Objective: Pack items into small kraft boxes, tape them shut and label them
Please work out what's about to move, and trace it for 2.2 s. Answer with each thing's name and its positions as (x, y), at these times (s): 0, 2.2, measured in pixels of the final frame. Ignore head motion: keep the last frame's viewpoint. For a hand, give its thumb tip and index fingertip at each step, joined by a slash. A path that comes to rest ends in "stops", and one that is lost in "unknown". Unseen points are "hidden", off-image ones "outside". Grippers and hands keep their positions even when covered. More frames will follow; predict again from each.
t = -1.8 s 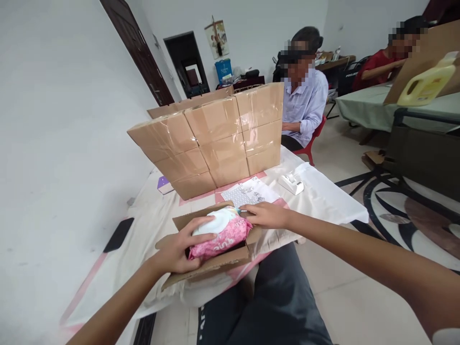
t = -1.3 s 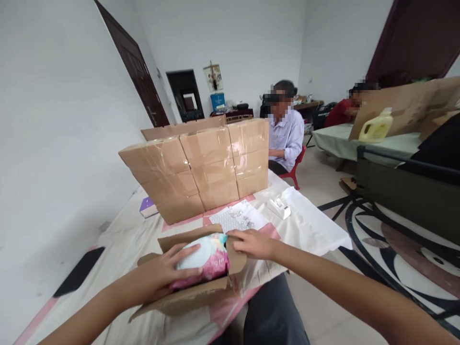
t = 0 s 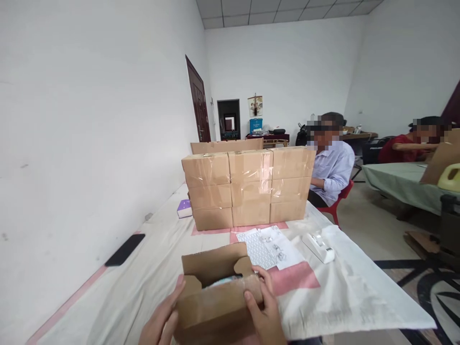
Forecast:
small kraft box: (218, 297) (217, 280)
right hand: (248, 290)/(248, 274) (321, 243)/(328, 247)

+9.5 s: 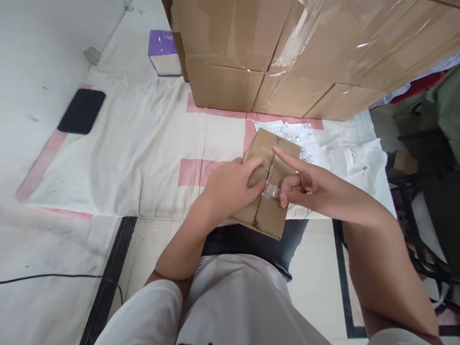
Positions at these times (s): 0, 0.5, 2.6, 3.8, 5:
small kraft box: (267, 184) (259, 188) (234, 191) (234, 191) (227, 198)
white label sheet: (302, 141) (302, 141) (312, 147) (315, 148) (310, 148)
strip of clear tape: (272, 191) (263, 189) (224, 190) (224, 190) hidden
left hand: (262, 180)/(263, 166) (259, 179)/(263, 167) (324, 239)/(329, 232) (310, 161)/(312, 157) (228, 218)/(247, 197)
right hand: (284, 195)/(273, 157) (260, 189)/(258, 151) (325, 161)/(320, 162) (349, 160)/(344, 167) (264, 194)/(256, 193)

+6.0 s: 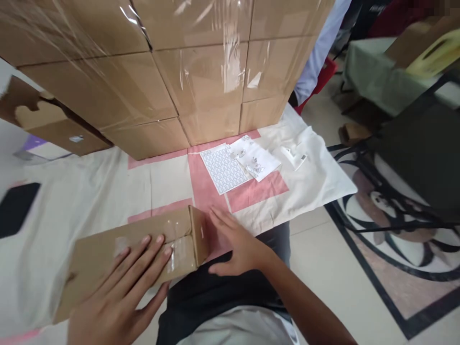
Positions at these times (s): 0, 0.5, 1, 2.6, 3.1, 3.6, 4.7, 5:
small kraft box: (137, 259) (288, 242) (344, 151) hidden hidden hidden hidden hidden
purple tissue pack: (43, 149) hidden hidden (41, 141) (39, 139) outside (147, 236) (154, 239)
small kraft box: (54, 120) (54, 120) (54, 120) outside (12, 114) (88, 216) (95, 278) (110, 273)
left hand: (167, 275)/(171, 247) (175, 272)/(186, 265) (199, 256)/(208, 237) (11, 143)/(4, 146) outside unknown
right hand: (207, 268)/(199, 214) (308, 285)/(335, 252) (335, 166)/(374, 152) (20, 144)/outside (40, 143)/(50, 144) (147, 208)/(136, 221) (175, 244)/(159, 246) (181, 238)/(161, 244)

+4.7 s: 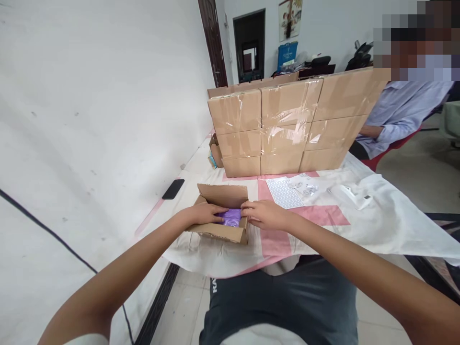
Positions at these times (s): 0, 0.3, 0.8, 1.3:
left hand: (225, 220)/(231, 212) (229, 224)/(245, 218) (234, 223)/(241, 228) (225, 224)/(240, 230)

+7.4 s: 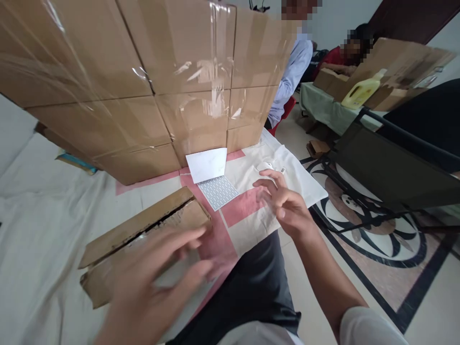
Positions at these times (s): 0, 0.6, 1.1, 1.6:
small kraft box: (140, 244) (140, 244) (136, 253) (143, 242)
strip of clear tape: (252, 198) (208, 248) (128, 255) (145, 246)
left hand: (198, 254)/(197, 231) (186, 271)/(193, 277) (119, 256)/(104, 266) (141, 240)/(125, 236)
right hand: (278, 212)/(276, 215) (214, 236)/(220, 226) (165, 234)/(148, 217) (167, 230)/(154, 216)

